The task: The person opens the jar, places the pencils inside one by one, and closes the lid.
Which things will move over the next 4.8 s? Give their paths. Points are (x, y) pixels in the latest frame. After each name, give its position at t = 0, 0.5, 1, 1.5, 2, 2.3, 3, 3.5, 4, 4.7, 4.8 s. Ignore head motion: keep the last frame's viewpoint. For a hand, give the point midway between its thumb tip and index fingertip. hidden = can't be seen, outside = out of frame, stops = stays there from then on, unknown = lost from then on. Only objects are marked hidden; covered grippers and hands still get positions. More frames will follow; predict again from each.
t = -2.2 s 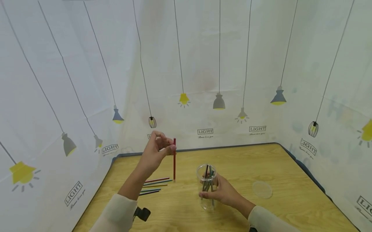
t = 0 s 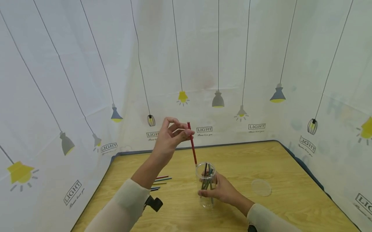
red pencil: (192, 145) (196, 147) (199, 150) (200, 153) (200, 158) (205, 179) stops
left hand: (185, 127) (191, 129) (194, 132) (195, 133) (197, 133) (194, 127) (180, 139) (171, 152) (164, 166) (149, 185) (146, 187)

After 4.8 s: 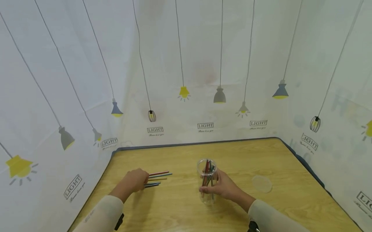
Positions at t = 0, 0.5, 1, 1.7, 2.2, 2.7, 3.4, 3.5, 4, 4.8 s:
black pencil: (149, 186) (149, 186) (148, 187) (145, 188) (149, 187) (155, 179) (163, 165) (164, 163) (175, 160) (187, 143)
left hand: (147, 183) (144, 184) (146, 183) (148, 183) (153, 179) (158, 171) (166, 152) (167, 149) (176, 145) (183, 130)

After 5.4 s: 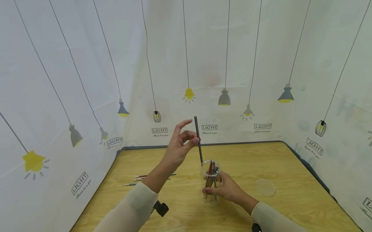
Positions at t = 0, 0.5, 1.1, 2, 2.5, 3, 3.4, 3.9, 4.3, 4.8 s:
black pencil: (199, 141) (201, 144) (209, 176) hidden hidden hidden hidden hidden hidden hidden
green pencil: (134, 184) (134, 184) (134, 184) (134, 184) (134, 184) (134, 184) (134, 184) (142, 181) (141, 184) (146, 178)
left hand: (195, 128) (197, 132) (193, 130) (172, 145) (162, 166) (155, 176) (156, 178) (155, 179) (156, 175) (160, 172)

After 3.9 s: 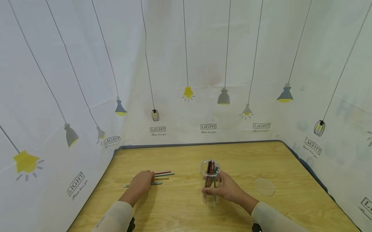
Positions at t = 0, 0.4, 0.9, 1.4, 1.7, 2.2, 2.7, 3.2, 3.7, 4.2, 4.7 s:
green pencil: (144, 185) (143, 188) (150, 181) (165, 169) (175, 164) (182, 159) (190, 151) (196, 147) (200, 145) (203, 144) (204, 145)
left hand: (153, 179) (154, 175) (159, 172) (170, 161) (177, 156) (182, 148) (184, 140) (189, 135) (192, 135) (195, 135) (197, 135)

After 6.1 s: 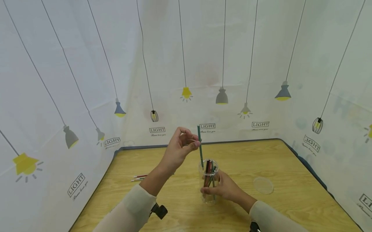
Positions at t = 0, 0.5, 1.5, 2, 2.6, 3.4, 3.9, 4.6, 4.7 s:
green pencil: (201, 148) (202, 153) (207, 175) stops
gold pencil: (160, 179) (160, 179) (160, 179) (160, 179) (160, 179) (160, 179) (156, 178) (147, 184) (147, 185)
left hand: (196, 138) (197, 136) (185, 139) (180, 151) (163, 171) (159, 174) stops

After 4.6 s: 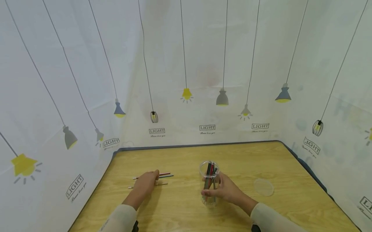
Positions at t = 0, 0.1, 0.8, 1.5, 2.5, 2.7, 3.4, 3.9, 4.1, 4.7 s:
gold pencil: (148, 186) (148, 186) (156, 178) (169, 165) (186, 149) (188, 147) (197, 147) (198, 148) (197, 149) (208, 182)
left hand: (159, 178) (159, 177) (162, 169) (173, 157) (183, 141) (184, 139) (192, 139) (193, 141) (194, 141) (191, 137)

